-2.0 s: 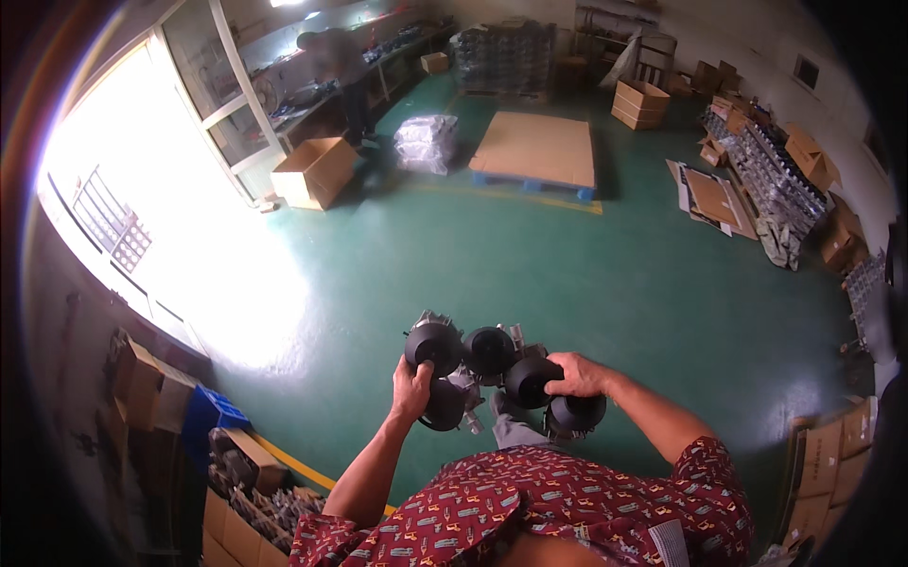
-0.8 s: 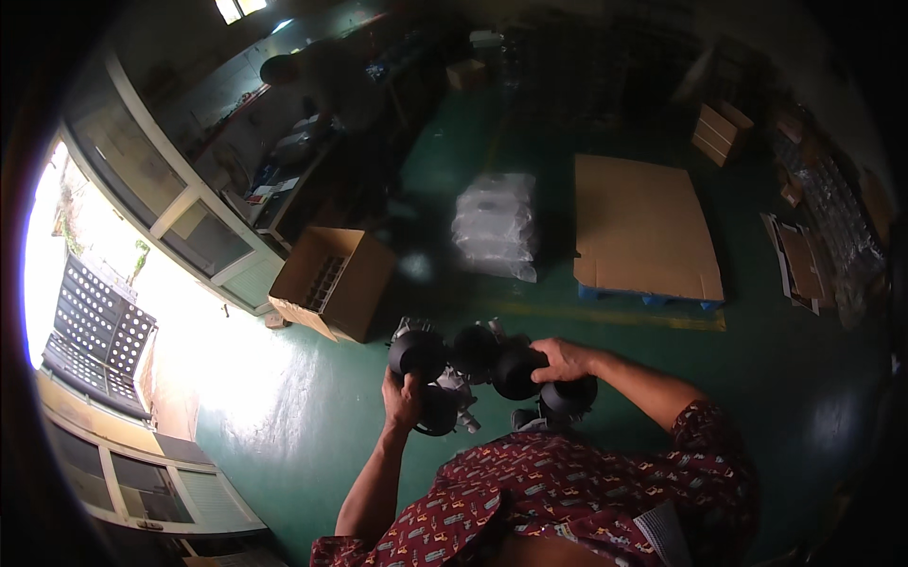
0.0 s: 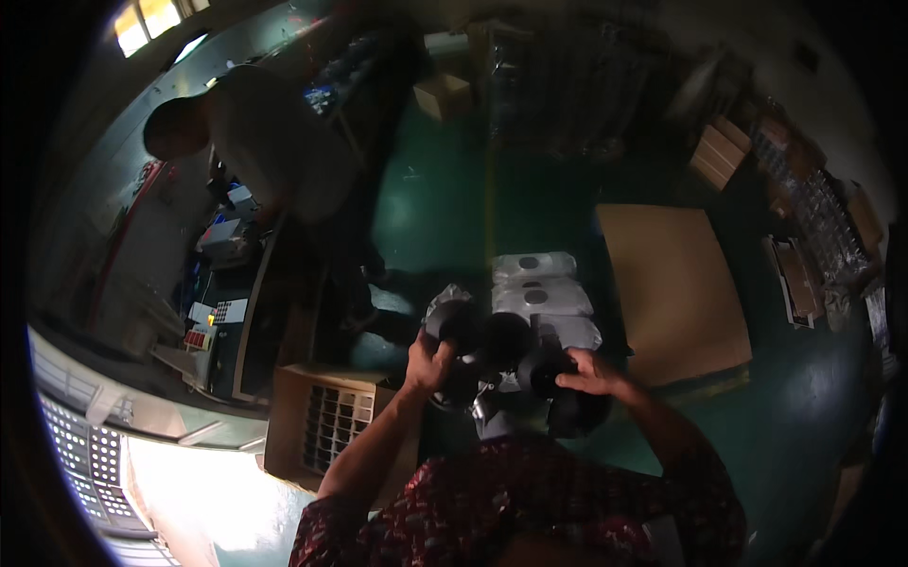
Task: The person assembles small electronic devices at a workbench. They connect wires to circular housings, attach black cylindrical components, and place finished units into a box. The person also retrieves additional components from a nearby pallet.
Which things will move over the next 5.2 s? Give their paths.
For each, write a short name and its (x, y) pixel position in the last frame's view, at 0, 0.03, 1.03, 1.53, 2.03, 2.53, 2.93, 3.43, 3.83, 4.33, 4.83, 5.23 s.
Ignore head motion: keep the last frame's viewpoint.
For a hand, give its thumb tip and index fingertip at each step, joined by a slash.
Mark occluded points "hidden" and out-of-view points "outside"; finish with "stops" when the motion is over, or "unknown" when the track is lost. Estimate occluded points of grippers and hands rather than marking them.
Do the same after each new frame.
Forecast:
bunch of three black fan motor assemblies: (470, 347) (470, 335) (457, 139) (416, 97) (400, 76) (387, 61) (403, 49) (420, 38) (431, 38) (444, 41) stops
black fan motor assembly: (546, 370) (542, 360) (488, 153) (445, 101) (422, 77) (407, 62) (419, 52) (434, 42) (442, 38) (453, 41) stops
black fan motor assembly: (577, 411) (572, 400) (500, 167) (455, 106) (431, 79) (415, 63) (423, 54) (438, 44) (445, 40) (455, 41) stops
left hand: (448, 347)/(445, 333) (447, 331)/(444, 318) (446, 127)/(443, 131) (405, 93)/(405, 96) (393, 70)/(391, 76) (382, 58)/(381, 62) (398, 47)/(398, 49) (415, 36)/(414, 38) (428, 35)/(427, 38) (441, 38)/(439, 41) stops
right hand: (557, 392)/(553, 372) (552, 378)/(548, 358) (491, 153)/(500, 155) (446, 101)/(450, 102) (425, 76)/(427, 77) (409, 60)/(411, 62) (420, 51)/(423, 53) (435, 41)/(437, 43) (443, 37)/(445, 39) (453, 39)/(456, 42) stops

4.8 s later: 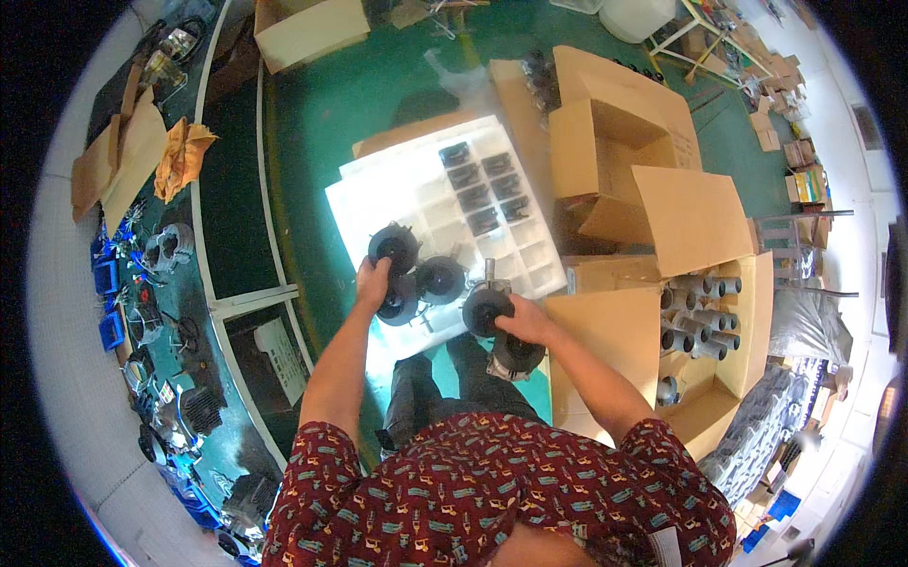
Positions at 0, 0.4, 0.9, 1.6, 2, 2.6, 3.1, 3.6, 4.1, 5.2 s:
bunch of three black fan motor assemblies: (410, 275) (417, 254) (426, 248) stops
black fan motor assembly: (488, 310) (491, 310) (479, 307) (355, 491) outside outside outside outside outside outside
black fan motor assembly: (518, 352) (513, 362) (514, 363) (408, 478) (370, 554) outside outside outside outside outside
left hand: (389, 256)/(384, 255) (395, 224)/(390, 223) (368, 280)/(360, 266) (364, 493)/(350, 486) outside outside outside outside outside outside
right hand: (499, 321)/(502, 306) (500, 326)/(505, 310) (497, 328)/(497, 302) (383, 493)/(347, 465) (353, 560)/(346, 550) outside outside outside outside outside

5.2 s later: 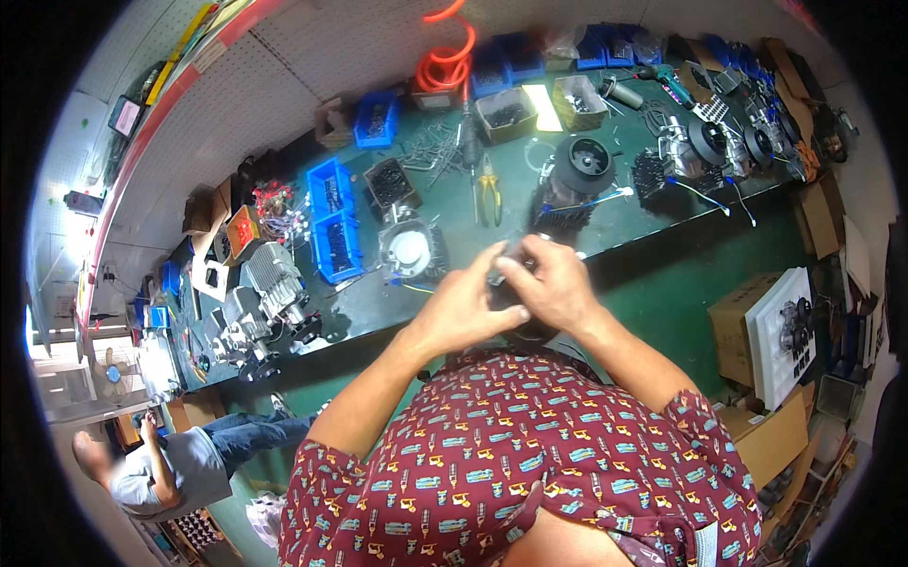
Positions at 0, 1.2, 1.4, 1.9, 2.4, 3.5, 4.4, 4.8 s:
black fan motor assembly: (519, 291) (398, 230) (398, 225) (398, 237) stops
left hand: (522, 311)/(505, 246) (370, 249)/(373, 243) (371, 242)/(374, 238) (361, 239)/(368, 238) (398, 283)/(394, 274) (387, 253)/(387, 244) (377, 242)/(391, 234) (370, 240)/(381, 231)
right hand: (504, 263)/(520, 264) (468, 277)/(469, 267) (453, 276)/(454, 266) (441, 277)/(447, 266) (443, 274)/(454, 267) (433, 234)/(440, 222) (411, 226)/(416, 220) (429, 229)/(436, 218)

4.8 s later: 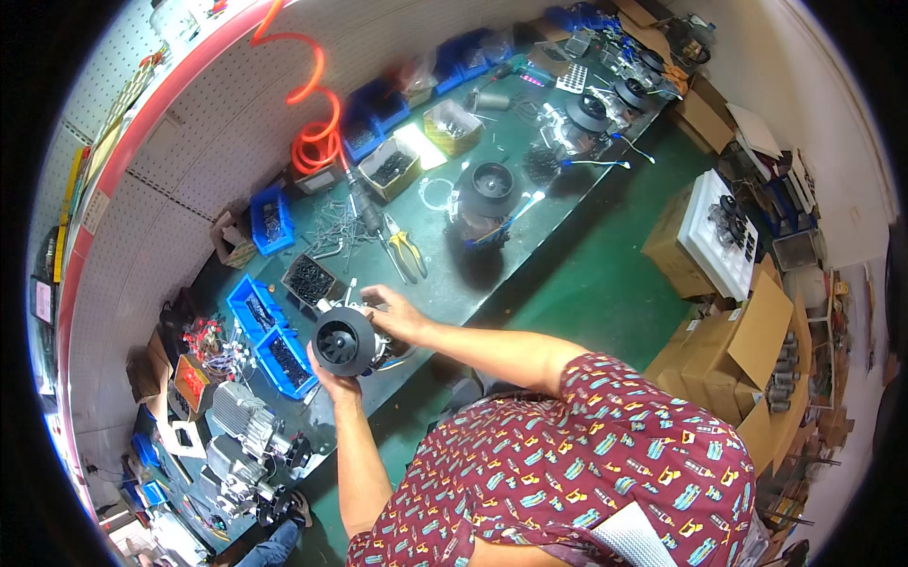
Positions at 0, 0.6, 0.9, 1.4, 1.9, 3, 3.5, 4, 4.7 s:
left hand: (315, 346)/(320, 332) (451, 326)/(449, 318) (452, 257)/(441, 250) (448, 262)/(440, 254) (441, 234)/(442, 229) (440, 220)/(443, 219) (435, 236)/(433, 228) (470, 256)/(461, 246) (457, 305)/(456, 317)
right hand: (365, 313)/(366, 298) (507, 241)/(510, 231) (503, 242)/(505, 233) (502, 242)/(508, 233) (489, 215)/(488, 206) (480, 203)/(475, 207) (517, 207)/(517, 200) (517, 239)/(520, 231) (551, 267)/(550, 262)

